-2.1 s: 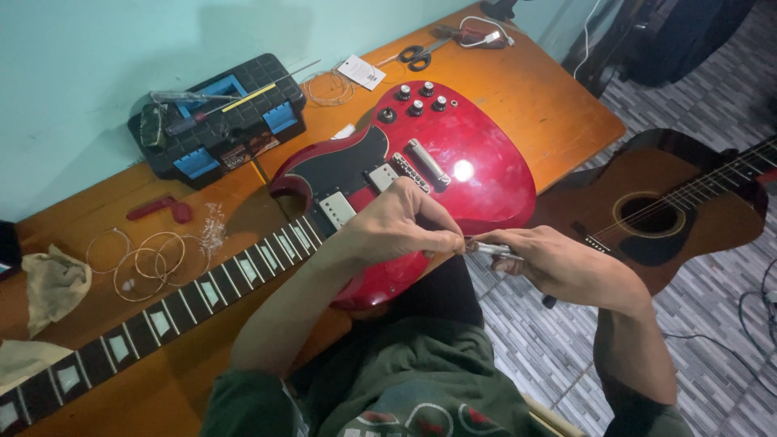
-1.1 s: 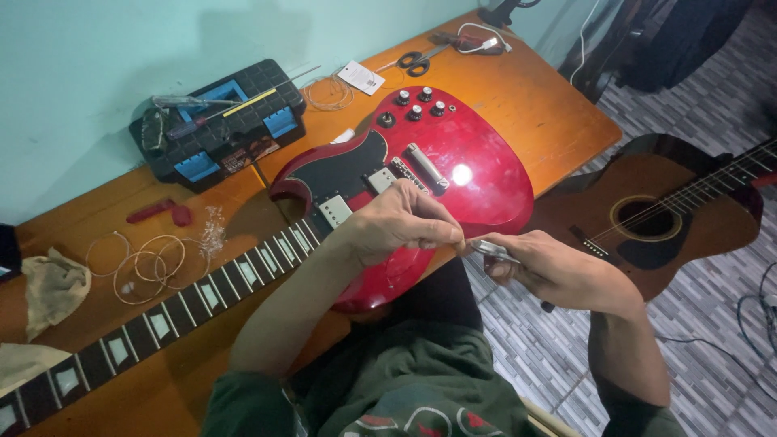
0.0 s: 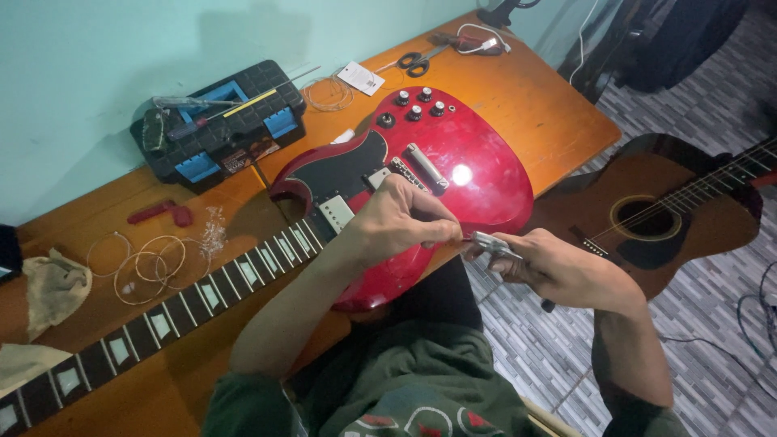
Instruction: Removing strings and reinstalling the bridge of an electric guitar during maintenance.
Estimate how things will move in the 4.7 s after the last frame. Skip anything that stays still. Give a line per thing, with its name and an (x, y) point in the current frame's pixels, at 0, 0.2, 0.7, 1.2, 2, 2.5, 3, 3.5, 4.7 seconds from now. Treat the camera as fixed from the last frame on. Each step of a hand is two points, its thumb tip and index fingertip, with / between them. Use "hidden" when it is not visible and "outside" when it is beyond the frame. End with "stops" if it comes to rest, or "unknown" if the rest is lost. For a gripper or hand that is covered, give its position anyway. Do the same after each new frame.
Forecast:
silver metal pliers: (500, 248) (497, 244) (494, 238) (545, 203) (567, 129) (282, 95) (224, 94) (228, 86) (228, 86)
short thin metal wire: (466, 239) (463, 238) (461, 237) (455, 195) hidden hidden hidden hidden (344, 155)
left hand: (455, 228)/(464, 232) (457, 227)/(463, 231) (455, 227)/(454, 233) (452, 196)/(457, 195) (419, 166)/(426, 169) (144, 156)/(156, 153) (113, 178)/(120, 126) (232, 159)/(161, 73) (336, 162)/(342, 148)
right hand: (491, 271)/(480, 266) (488, 265)/(474, 259) (489, 262)/(478, 253) (489, 211)/(496, 179) (537, 119)/(535, 110) (283, 105)/(265, 83) (242, 91)/(224, 84) (325, 125)/(321, 100) (360, 152)/(336, 148)

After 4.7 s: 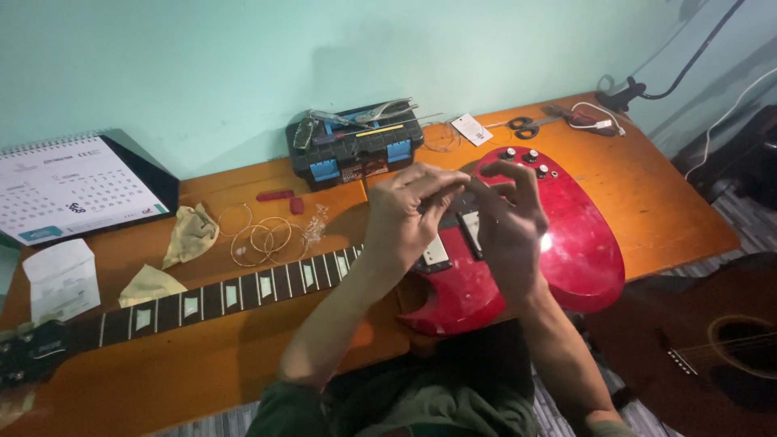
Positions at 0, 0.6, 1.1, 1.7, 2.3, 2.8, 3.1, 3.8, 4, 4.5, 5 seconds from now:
short thin metal wire: (469, 186) (473, 191) (465, 182) (479, 199) (480, 216) (464, 181) (475, 210) (480, 188) (480, 208) (492, 211) (441, 160)
left hand: (461, 190)/(471, 179) (448, 187)/(457, 167) (453, 181)/(462, 166) (473, 196)/(472, 199) (477, 215)/(480, 220) (473, 191)/(472, 192) (463, 205)/(477, 213) (480, 187)/(481, 191) (477, 203)/(485, 210) (483, 213)/(496, 204) (433, 160)/(444, 155)
right hand: (482, 188)/(464, 179) (487, 199)/(462, 181) (495, 227)/(484, 183) (487, 191)/(478, 195) (501, 194)/(485, 216) (484, 194)/(473, 174) (471, 220)/(472, 215) (493, 196)/(474, 191) (491, 223)/(470, 206) (486, 240)/(470, 204) (512, 230)/(490, 168)

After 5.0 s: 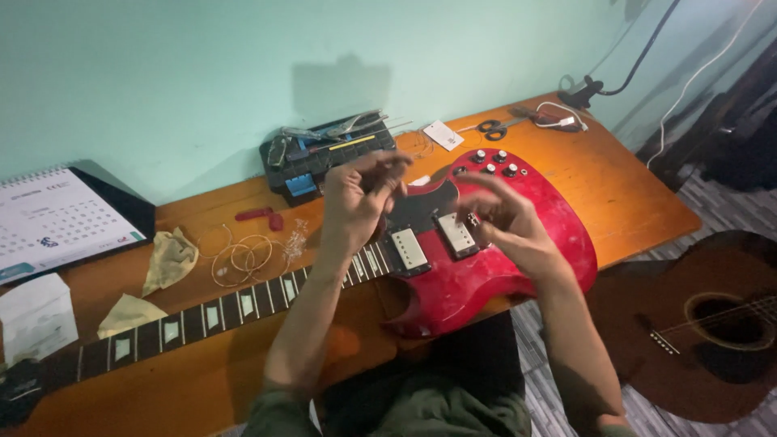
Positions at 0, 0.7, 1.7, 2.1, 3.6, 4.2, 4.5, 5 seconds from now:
silver metal pliers: (350, 124) (350, 124) (353, 118) (352, 104) (464, 219) (460, 225) (465, 234) (492, 201)
short thin metal wire: (409, 168) (454, 187) hidden hidden (455, 216) (456, 221) (454, 227) (438, 207)
left hand: (402, 168)/(412, 162) (445, 197)/(450, 190) (322, 162)/(328, 153) (333, 160)/(335, 154) (445, 221)/(446, 218) (448, 225)/(449, 222) (441, 232)/(443, 232) (434, 212)/(434, 212)
right hand: (481, 229)/(458, 172) (466, 189)/(465, 177) (375, 123)/(355, 111) (379, 104)/(368, 95) (445, 229)/(450, 255) (439, 241)/(451, 259) (470, 242)/(475, 233) (516, 154)/(518, 161)

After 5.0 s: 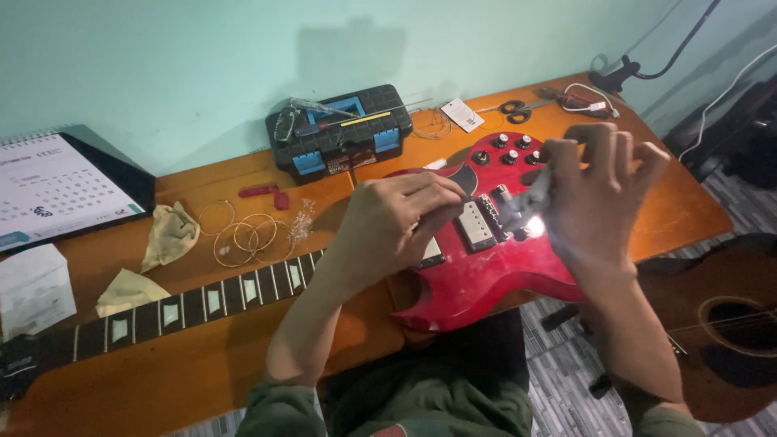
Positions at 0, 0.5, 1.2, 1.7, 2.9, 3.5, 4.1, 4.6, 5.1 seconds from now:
silver metal pliers: (529, 200) (515, 192) (516, 187) (516, 184) (524, 193) (512, 214) (515, 203) (522, 196) (521, 196)
short thin metal wire: (466, 203) (480, 215) (472, 198) (471, 183) (488, 200) (490, 219) (483, 200) (486, 192) (483, 189)
left hand: (462, 209)/(461, 208) (476, 225)/(474, 221) (468, 203)/(470, 192) (465, 194)/(465, 182) (482, 204)/(497, 198) (490, 223)/(498, 220) (481, 210)/(488, 204) (479, 220)/(489, 200) (477, 198)/(485, 189)
right hand: (552, 144)/(553, 151) (571, 161)/(537, 154) (534, 176)/(530, 168) (536, 184)/(536, 179) (540, 197)/(525, 168) (519, 204)/(507, 201) (534, 205)/(522, 206) (538, 207)/(537, 200) (543, 208)/(532, 198)

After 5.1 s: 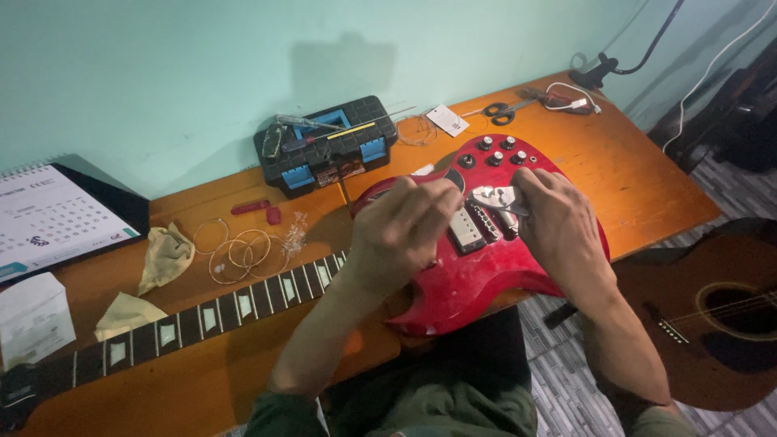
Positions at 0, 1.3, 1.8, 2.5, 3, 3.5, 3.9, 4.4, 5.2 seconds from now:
silver metal pliers: (505, 198) (501, 204) (528, 186) (524, 232) (526, 182) (520, 184) (523, 186) (521, 197) (519, 212)
short thin metal wire: (465, 194) (459, 208) (460, 184) (499, 233) (467, 180) (481, 190) (483, 194) (482, 198) (482, 221)
left hand: (456, 204)/(464, 195) (449, 214)/(459, 210) (458, 204)/(459, 192) (477, 231)/(491, 232) (451, 198)/(474, 179) (475, 209)/(487, 195) (479, 215)/(488, 198) (482, 212)/(486, 189) (480, 229)/(490, 221)
right hand: (527, 209)/(515, 200) (530, 212)/(527, 199) (534, 201)/(531, 175) (528, 245)/(498, 217) (514, 193)/(513, 164) (536, 197)/(525, 159) (546, 193)/(530, 166) (538, 185)/(534, 171) (529, 182)/(525, 187)

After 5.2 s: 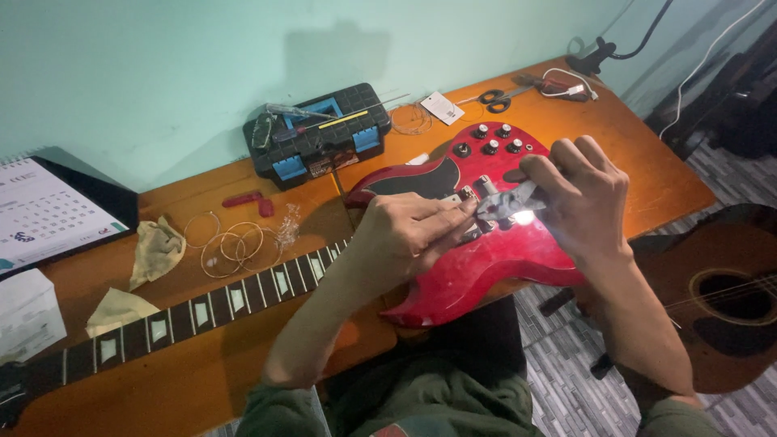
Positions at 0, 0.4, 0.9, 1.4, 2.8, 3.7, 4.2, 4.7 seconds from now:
silver metal pliers: (514, 202) (515, 210) (521, 202) (528, 216) (525, 205) (519, 208) stops
short thin metal wire: (476, 211) (479, 222) (479, 213) (485, 232) (481, 208) (477, 210) (477, 214) (482, 215)
left hand: (474, 220)/(484, 211) (475, 232)/(485, 222) (467, 226)/(477, 214) (478, 226)/(472, 233) (484, 215)/(471, 202) (468, 229)/(475, 204) (469, 229)/(472, 206) (479, 222)/(485, 209)
right hand: (523, 171)/(520, 175) (517, 177)/(517, 183) (521, 158)/(542, 178) (545, 199)/(523, 199) (520, 171)/(544, 184) (510, 176)/(545, 193) (503, 184)/(541, 197) (527, 190)/(545, 210)

